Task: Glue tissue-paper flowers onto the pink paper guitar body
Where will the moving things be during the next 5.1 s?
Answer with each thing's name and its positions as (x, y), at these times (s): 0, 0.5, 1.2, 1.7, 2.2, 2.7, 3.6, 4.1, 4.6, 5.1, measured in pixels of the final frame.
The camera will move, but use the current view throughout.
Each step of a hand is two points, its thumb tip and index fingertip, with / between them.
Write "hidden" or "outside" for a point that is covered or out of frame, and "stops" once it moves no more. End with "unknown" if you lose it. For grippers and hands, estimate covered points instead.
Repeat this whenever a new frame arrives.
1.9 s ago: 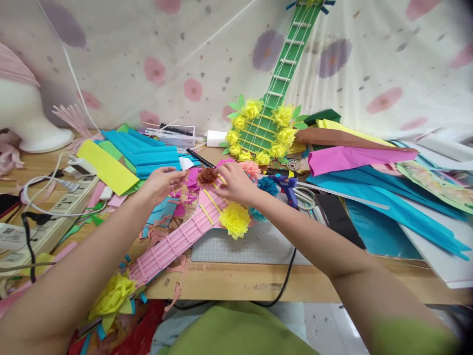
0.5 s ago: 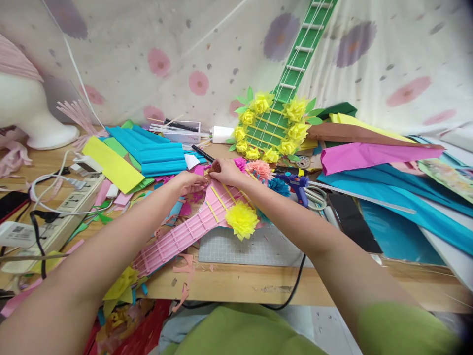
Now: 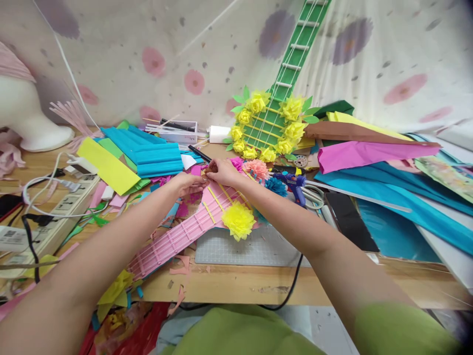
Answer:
left hand: (210, 183)/(208, 178) (210, 181)/(206, 176) (208, 174)/(205, 174) (195, 164)/(191, 162) (210, 170)/(206, 161) (203, 168)/(196, 171) (201, 168)/(200, 168) (200, 167)/(199, 168) (199, 166)/(198, 167) (214, 155)/(205, 149)
right hand: (210, 174)/(209, 168) (209, 174)/(208, 169) (205, 173)/(208, 170) (236, 163)/(237, 161) (263, 179)/(262, 180) (324, 211)/(317, 203) (324, 219)/(319, 213) (307, 214)/(301, 208) stops

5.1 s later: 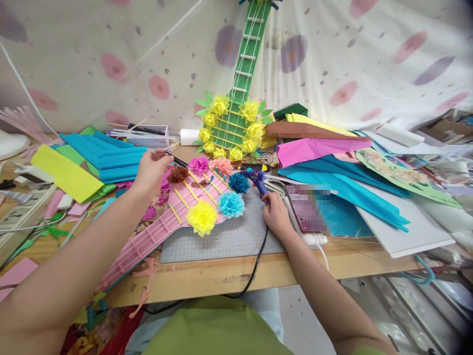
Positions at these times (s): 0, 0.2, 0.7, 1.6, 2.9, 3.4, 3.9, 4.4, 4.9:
left hand: (174, 157)/(165, 152) (188, 162)/(179, 154) (204, 178)/(196, 169) (188, 183)/(193, 175) (194, 180)/(193, 173) (189, 185)/(181, 175) (160, 192)/(159, 184) (154, 193)/(144, 182) (197, 191)/(195, 185)
right hand: (268, 207)/(262, 201) (268, 207)/(263, 201) (266, 202)/(266, 196) (250, 185)/(257, 184) (251, 189)/(260, 185) (240, 196)/(248, 197) (202, 192)/(198, 190) (198, 185)/(200, 187) (201, 188)/(202, 186)

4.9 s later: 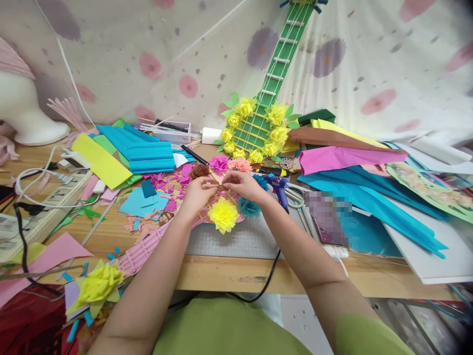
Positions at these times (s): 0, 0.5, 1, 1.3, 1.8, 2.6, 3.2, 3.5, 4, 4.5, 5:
small brown tissue petal: (220, 184) (219, 179) (220, 179) (217, 180) (219, 180) (217, 179) (217, 179) (218, 180) (204, 178) (185, 177) (185, 180)
left hand: (219, 189)/(216, 182) (217, 190)/(214, 176) (220, 186)/(213, 176) (221, 187)/(212, 176) (222, 188)/(212, 177) (217, 181)/(208, 176) (216, 184)/(209, 177) (214, 184)/(207, 175) (206, 182)/(197, 173) (186, 177)/(174, 171) (195, 179)/(184, 173)
right hand: (223, 186)/(224, 184) (222, 182)/(224, 177) (222, 178)/(225, 173) (219, 181)/(224, 172) (223, 181)/(226, 170) (216, 181)/(219, 174) (220, 177)/(223, 175) (223, 177)/(224, 175) (233, 178)/(230, 176) (281, 199)/(286, 205) (271, 191)/(276, 193)

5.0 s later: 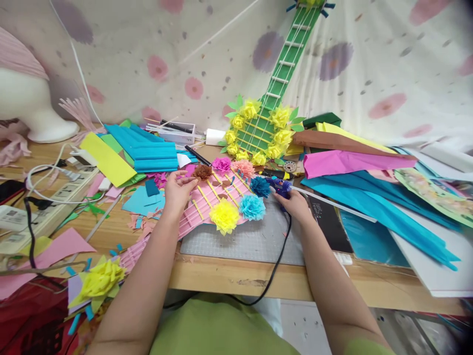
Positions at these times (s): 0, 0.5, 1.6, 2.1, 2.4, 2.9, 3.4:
blue hot glue gun: (281, 186) (267, 167) (232, 176) (282, 166) (283, 182) (276, 183) (277, 183)
small brown tissue petal: (188, 179) (196, 183) (197, 184) (194, 184) stops
right hand: (274, 194)/(279, 196) (254, 176)/(257, 181) (225, 185)/(226, 183) (268, 171)/(270, 169) (274, 185)/(281, 185) (276, 198)/(286, 202) (190, 180)/(194, 180)

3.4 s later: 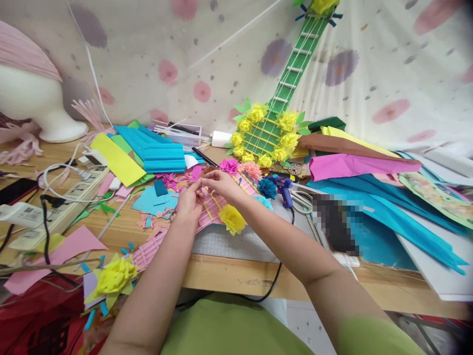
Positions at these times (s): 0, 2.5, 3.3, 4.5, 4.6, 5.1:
left hand: (201, 181)/(196, 181) (211, 184)/(215, 159) (220, 167)/(223, 162) (232, 188)/(232, 182) (237, 188)/(235, 181) (234, 184)/(232, 177)
right hand: (200, 180)/(203, 180) (211, 182)/(213, 179) (252, 186)/(251, 186) (266, 193)/(266, 196) (259, 189)/(259, 190) (239, 188)/(239, 180)

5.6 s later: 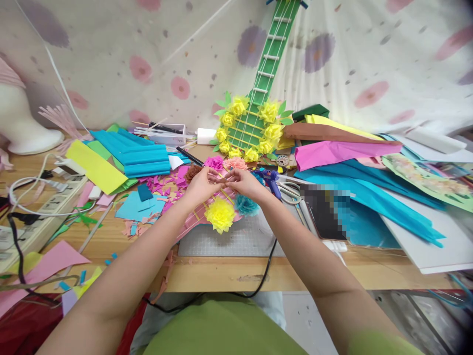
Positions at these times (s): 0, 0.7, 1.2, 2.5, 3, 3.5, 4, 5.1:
blue hot glue gun: (271, 178) (271, 178) (271, 178) (269, 177) (264, 160) (243, 171) (242, 170) (240, 167)
small brown tissue petal: (222, 179) (225, 177) (225, 174) (212, 177) (206, 179) stops
left hand: (224, 185)/(217, 177) (223, 183)/(217, 178) (226, 180)/(220, 174) (214, 178)/(199, 172) (211, 182)/(196, 176) stops
right hand: (226, 185)/(226, 180) (226, 179)/(229, 177) (228, 175)/(232, 173) (264, 184)/(270, 186) (255, 167)/(260, 177) (235, 180)/(241, 183) (234, 179)/(242, 182) (232, 178)/(238, 180)

